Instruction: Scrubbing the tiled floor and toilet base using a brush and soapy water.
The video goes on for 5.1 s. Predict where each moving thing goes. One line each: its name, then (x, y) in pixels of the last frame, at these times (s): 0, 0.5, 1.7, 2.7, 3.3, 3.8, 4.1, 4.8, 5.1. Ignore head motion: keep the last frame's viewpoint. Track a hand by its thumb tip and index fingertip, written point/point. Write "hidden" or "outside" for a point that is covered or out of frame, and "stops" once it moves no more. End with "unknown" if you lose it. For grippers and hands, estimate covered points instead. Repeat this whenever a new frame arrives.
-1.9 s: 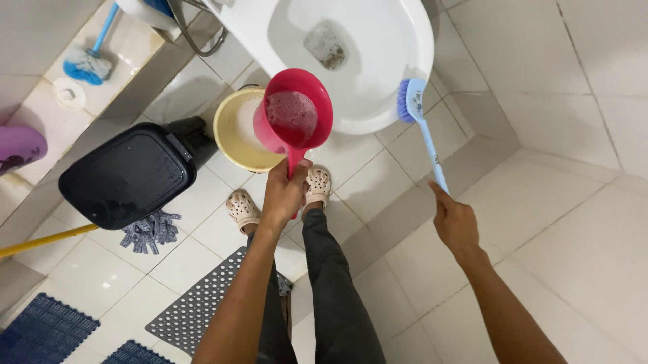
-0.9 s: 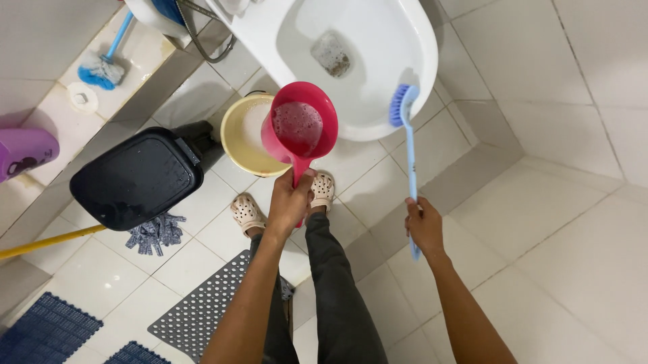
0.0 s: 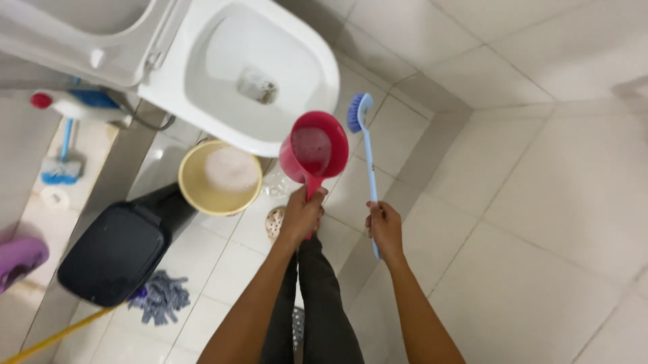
red plastic water dipper: (316, 148) (352, 167) (334, 136) (334, 129) (333, 132) (335, 140) (333, 146) (341, 144) (340, 145)
light blue long-handled scrub brush: (370, 165) (378, 194) (376, 144) (332, 152) (349, 118) (320, 170) (355, 166) (325, 168) (378, 170)
left hand: (323, 190)/(324, 198) (361, 196)/(361, 202) (341, 153)/(341, 157) (336, 153)/(337, 153) (333, 156)/(336, 157) (334, 165)/(336, 167) (331, 171)/(334, 172) stops
right hand: (373, 204)/(367, 206) (372, 220)/(373, 213) (355, 168)/(353, 165) (352, 163)/(346, 166) (356, 143)/(349, 150) (328, 184)/(327, 190) (345, 187)/(337, 196) (337, 184)/(337, 192) (363, 191)/(353, 202)

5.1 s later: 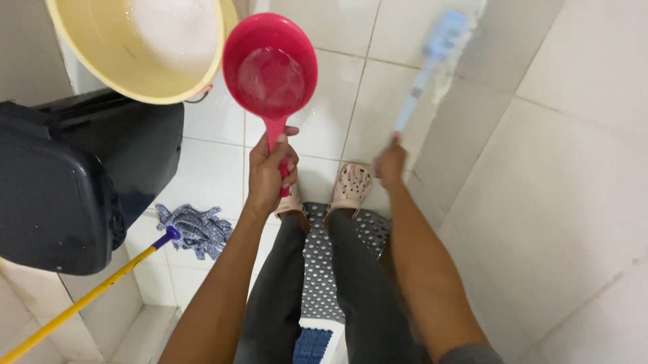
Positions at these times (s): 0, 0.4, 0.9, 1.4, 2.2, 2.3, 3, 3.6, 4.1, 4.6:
red plastic water dipper: (270, 67) (270, 62) (272, 77) (264, 60) (264, 76) (252, 84) (125, 154) (160, 161) (173, 166) (115, 228)
light blue long-handled scrub brush: (417, 91) (445, 67) (433, 59) (419, 50) (319, 112) (301, 126) (175, 142) (201, 157) (215, 163) (156, 213)
yellow plastic bucket: (140, 38) (140, 38) (140, 38) (140, 38) (140, 38) (140, 38) (140, 38) (230, 115) (362, 145) (315, 204)
left hand: (282, 135)/(295, 132) (283, 130)/(297, 130) (280, 144)/(295, 143) (275, 119)/(290, 119) (283, 144)/(287, 149) (278, 150)/(281, 154) (195, 210)/(185, 208) (214, 217)/(207, 210) (227, 232)/(218, 231) (181, 284)/(173, 282)
right hand: (396, 137)/(383, 160) (426, 114)/(411, 139) (422, 101)/(407, 126) (421, 74)/(408, 102) (335, 129)/(335, 154) (312, 124)/(317, 152) (240, 159)/(238, 177) (270, 109)/(274, 106) (392, 186)/(392, 182) (272, 204)/(270, 205)

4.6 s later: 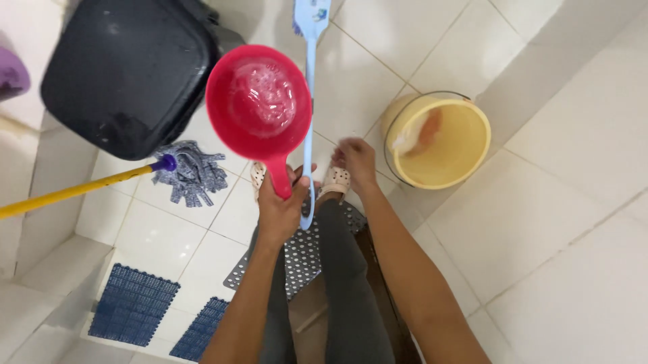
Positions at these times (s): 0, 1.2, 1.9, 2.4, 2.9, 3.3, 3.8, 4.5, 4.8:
red plastic water dipper: (259, 102) (212, 122) (291, 108) (310, 91) (316, 99) (318, 102) (326, 107) (336, 90) (335, 91)
light blue long-handled scrub brush: (311, 104) (278, 114) (354, 118) (370, 104) (374, 104) (372, 103) (376, 125) (385, 104) (382, 106)
black lidded trash bin: (130, 73) (336, 46) (455, 70) (527, 56) outside (592, 61) stops
left hand: (306, 178)/(296, 174) (270, 207)/(258, 203) (330, 203)/(317, 201) (344, 189)/(332, 183) (346, 190)/(334, 188) (349, 189)/(338, 180) (354, 194)/(345, 187) (360, 174)/(349, 171) (361, 172)/(350, 168)
right hand: (343, 143)/(340, 143) (426, 41)/(419, 36) (381, 105)/(340, 99) (504, 78)/(486, 71) (613, 27)/(601, 24) (381, 146)/(357, 147) (456, 107)/(450, 111) unknown

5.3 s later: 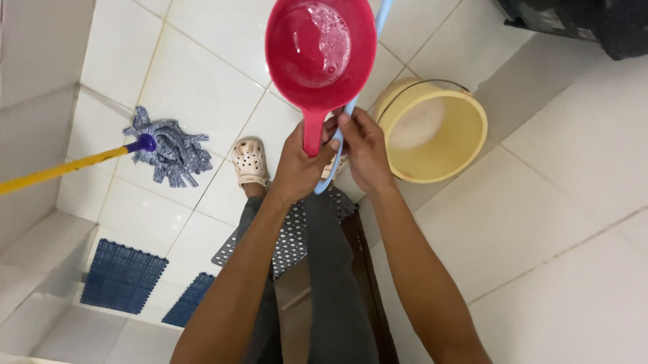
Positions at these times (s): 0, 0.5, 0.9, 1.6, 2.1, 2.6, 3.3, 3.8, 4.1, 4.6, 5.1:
red plastic water dipper: (321, 49) (253, 50) (225, 39) (238, 17) (204, 44) (196, 30) (139, 20) (115, 22) (122, 22) (108, 16) (100, 14)
light blue long-handled scrub brush: (366, 71) (333, 73) (327, 43) (303, 31) (351, 4) (322, 17) (229, 30) outside outside outside outside
left hand: (336, 143)/(331, 121) (287, 129)/(280, 128) (250, 99)/(251, 104) (277, 66)/(265, 52) (221, 30)/(227, 40) (213, 68)/(225, 65) (177, 70)/(184, 60) (162, 69)/(169, 66) (162, 67)/(168, 59) (153, 64)/(163, 65) (150, 62)/(159, 65)
right hand: (344, 114)/(333, 112) (340, 113)/(331, 110) (335, 88)/(324, 81) (312, 75)/(315, 61) (352, 40)/(355, 22) (326, 45)/(329, 26) (249, 62)/(253, 39) outside outside outside outside

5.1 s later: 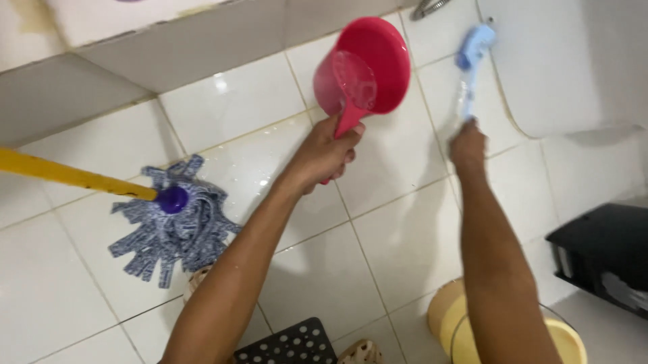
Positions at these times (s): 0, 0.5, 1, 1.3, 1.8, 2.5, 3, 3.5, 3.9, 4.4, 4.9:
red plastic water dipper: (366, 69) (364, 67) (351, 67) (356, 70) (364, 70) (404, 85) (417, 108) (457, 107) (506, 137) (491, 138) (469, 138)
light blue long-handled scrub brush: (471, 94) (448, 124) (423, 119) (439, 132) (448, 133) (450, 174) (492, 200) (489, 205) (494, 231) (427, 187) (423, 185)
left hand: (361, 128)/(358, 136) (362, 121)/(361, 129) (346, 121)/(348, 123) (353, 121)/(355, 125) (361, 127)/(361, 129) (392, 140)/(384, 150) (386, 161)/(390, 167) (417, 167)/(418, 173) (468, 190)/(466, 195) (453, 193)/(451, 196) (438, 184)/(437, 190)
right hand: (455, 126)/(454, 126) (438, 152)/(440, 148) (408, 154)/(412, 152) (423, 162)/(423, 161) (435, 178)/(443, 170) (435, 207)/(434, 212) (471, 220)/(466, 224) (491, 236)/(481, 241) (506, 268)/(502, 268) (479, 239)/(487, 238) (447, 219)/(452, 217)

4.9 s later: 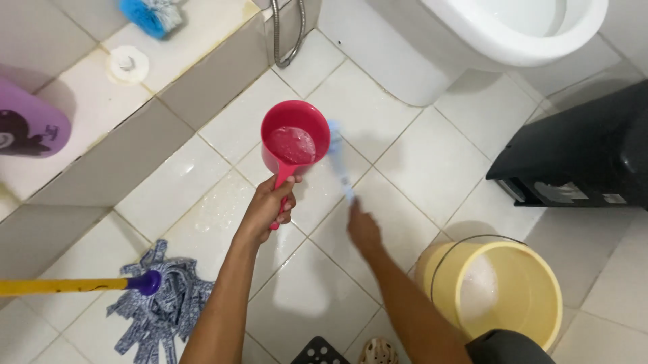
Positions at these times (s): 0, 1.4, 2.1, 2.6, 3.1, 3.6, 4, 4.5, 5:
red plastic water dipper: (296, 135) (274, 142) (275, 130) (294, 138) (304, 144) (319, 103) (316, 100) (341, 75) (336, 74)
light blue long-handled scrub brush: (344, 179) (354, 193) (357, 183) (414, 101) (408, 87) (410, 28) (390, 44) (374, 28) (358, 32)
left hand: (289, 175)/(300, 179) (280, 181)/(279, 184) (287, 170)/(289, 169) (302, 173)/(305, 176) (310, 178)/(315, 180) (331, 139)/(335, 144) (322, 132)/(329, 137) (333, 109)/(343, 119) (332, 106)/(343, 118)
right hand: (374, 197)/(380, 194) (369, 215)/(361, 213) (365, 209)/(366, 204) (441, 129)/(432, 103) (436, 114)/(428, 85) (414, 82)/(425, 49) (413, 93)/(410, 63) (406, 68)/(397, 39) (393, 84)/(377, 63)

